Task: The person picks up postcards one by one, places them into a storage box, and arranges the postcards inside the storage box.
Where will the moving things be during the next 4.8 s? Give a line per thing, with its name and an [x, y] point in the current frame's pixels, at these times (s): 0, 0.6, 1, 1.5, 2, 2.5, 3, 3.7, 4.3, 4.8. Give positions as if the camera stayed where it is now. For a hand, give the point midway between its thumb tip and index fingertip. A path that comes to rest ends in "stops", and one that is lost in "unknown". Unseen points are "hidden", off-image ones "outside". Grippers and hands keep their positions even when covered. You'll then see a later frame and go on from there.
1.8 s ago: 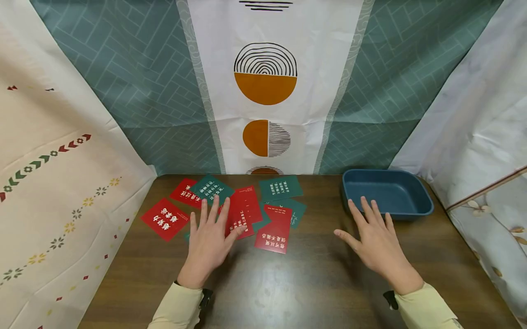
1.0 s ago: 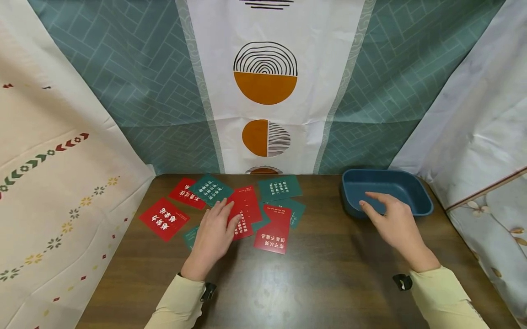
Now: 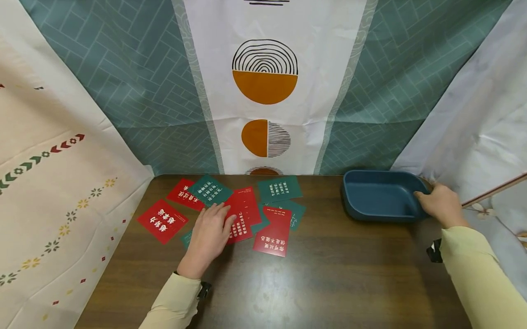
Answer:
blue plastic storage box: [387, 196] [387, 196] [379, 197] [368, 197] [360, 198] [355, 201] stops
right hand: [421, 190] [425, 195] [418, 198] [404, 197] [396, 198] [386, 198] [391, 204] stops

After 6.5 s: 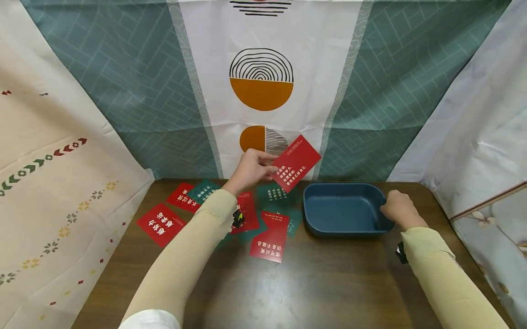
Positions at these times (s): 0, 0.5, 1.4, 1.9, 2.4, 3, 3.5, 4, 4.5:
red postcard with white text: [294, 164] [306, 163] [325, 178] [337, 203] [335, 214] [335, 214] stops
left hand: [277, 163] [289, 158] [309, 169] [323, 190] [321, 201] [320, 203] [315, 191] [264, 171] [216, 173]

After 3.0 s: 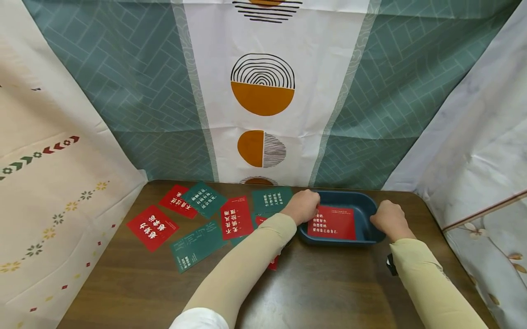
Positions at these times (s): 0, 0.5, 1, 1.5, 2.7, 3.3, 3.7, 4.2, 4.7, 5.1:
green postcard with three text lines: [204, 199] [204, 199] [204, 199] [204, 199] [214, 203] [216, 204] [217, 205] [221, 198] [225, 192] [236, 184]
left hand: [316, 210] [312, 198] [261, 176] [212, 177] [207, 194] [206, 196] [207, 191] [203, 181] [209, 175] [219, 171]

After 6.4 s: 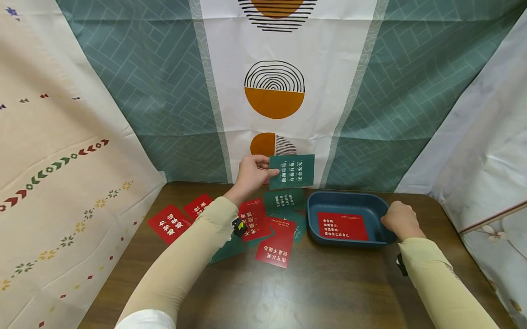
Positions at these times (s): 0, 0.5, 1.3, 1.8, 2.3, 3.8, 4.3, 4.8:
green postcard with three text lines: [291, 172] [314, 176] [342, 192] [344, 207] [347, 215] [345, 224] stops
left hand: [274, 165] [296, 166] [322, 180] [326, 195] [329, 205] [316, 194] [285, 179] [271, 185]

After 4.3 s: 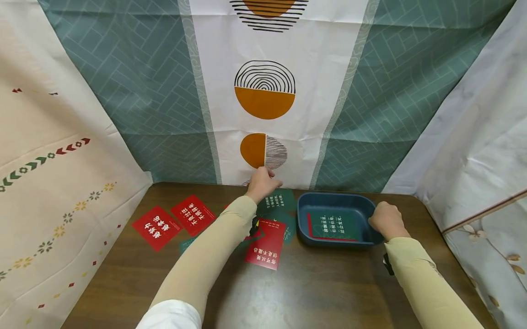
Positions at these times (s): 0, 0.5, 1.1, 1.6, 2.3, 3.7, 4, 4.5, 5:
green postcard with four text lines: [275, 201] [275, 201] [273, 200] [275, 200] [277, 198] [259, 183] [257, 182] [258, 183] [262, 177]
left hand: [276, 179] [261, 186] [264, 200] [264, 203] [265, 197] [251, 182] [246, 179] [246, 177] [249, 174]

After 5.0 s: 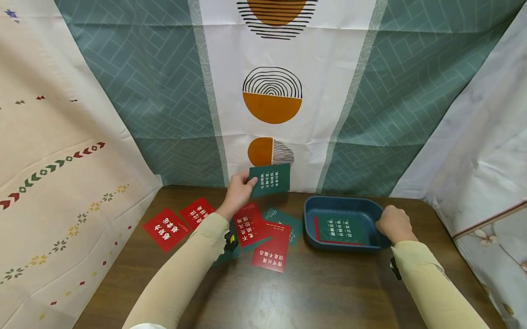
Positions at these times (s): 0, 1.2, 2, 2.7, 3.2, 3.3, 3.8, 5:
green postcard with four text lines: [270, 180] [297, 169] [322, 177] [335, 200] [342, 214] [343, 217] [341, 224] [343, 231]
left hand: [256, 178] [278, 168] [301, 178] [316, 195] [324, 212] [327, 213] [325, 220] [324, 221]

